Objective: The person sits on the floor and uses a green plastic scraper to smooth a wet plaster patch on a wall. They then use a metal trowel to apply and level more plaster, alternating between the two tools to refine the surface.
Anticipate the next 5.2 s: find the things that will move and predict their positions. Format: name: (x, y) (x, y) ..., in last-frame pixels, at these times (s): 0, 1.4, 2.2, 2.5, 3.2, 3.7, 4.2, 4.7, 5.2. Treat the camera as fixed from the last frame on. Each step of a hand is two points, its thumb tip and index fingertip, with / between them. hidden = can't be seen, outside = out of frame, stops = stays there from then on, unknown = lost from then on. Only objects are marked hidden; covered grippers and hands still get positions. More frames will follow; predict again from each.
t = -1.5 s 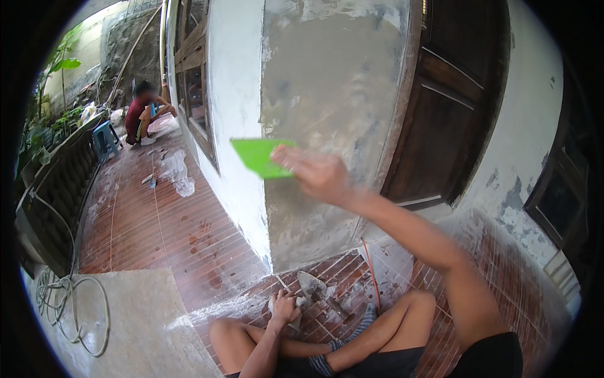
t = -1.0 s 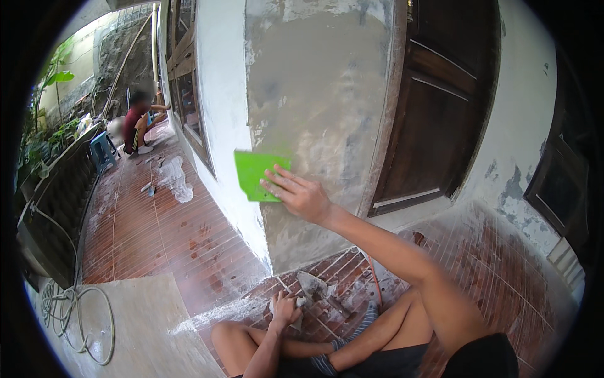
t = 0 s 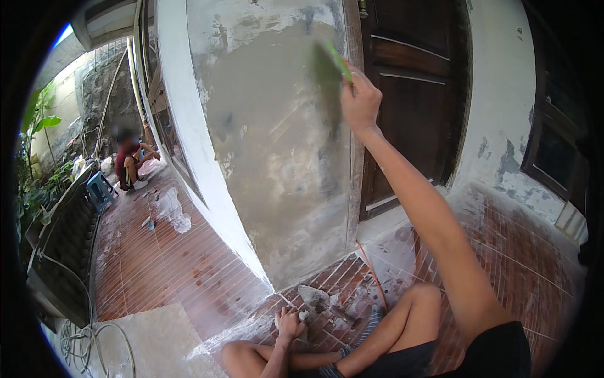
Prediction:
green plastic scraper: (339, 61) (340, 65) (239, 84) (270, 48) (298, 34) (286, 37) (307, 55) (286, 79) (239, 127)
right hand: (340, 85)/(336, 65) (337, 83)/(342, 64) (254, 106)/(245, 83) (285, 77)/(274, 55) (287, 56)/(283, 34) (285, 68)/(277, 44) (316, 89)/(307, 65) (314, 109)/(301, 85) (262, 140)/(257, 125)

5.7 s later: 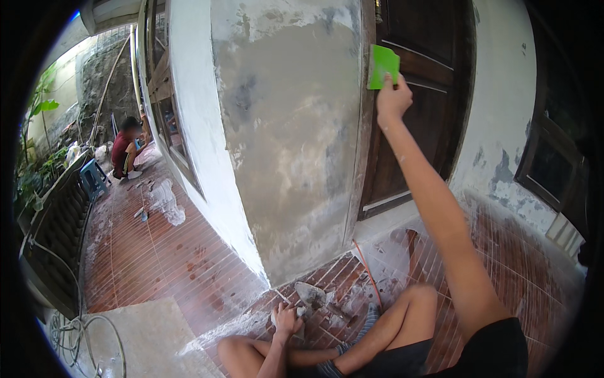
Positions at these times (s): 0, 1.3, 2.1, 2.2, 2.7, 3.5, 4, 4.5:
green plastic scraper: (383, 67) (218, 162) (271, 127) (281, 122) (303, 101) (293, 112) (368, 77) (303, 104)
right hand: (383, 79)/(386, 72) (243, 160)/(249, 151) (297, 125)/(297, 119) (301, 125)/(301, 120) (322, 107)/(323, 105) (300, 138)/(293, 119) (360, 92)/(362, 76) (320, 132)/(317, 117)

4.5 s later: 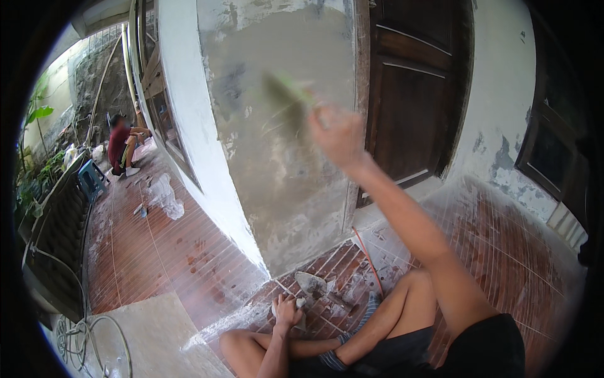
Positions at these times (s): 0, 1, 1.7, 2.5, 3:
green plastic scraper: (295, 90) (227, 174) (371, 27) (350, 11) (177, 87)
right hand: (314, 118)/(310, 103) (250, 189)/(235, 172) (368, 40)/(370, 27) (336, 19)/(339, 9) (213, 98)/(193, 70)

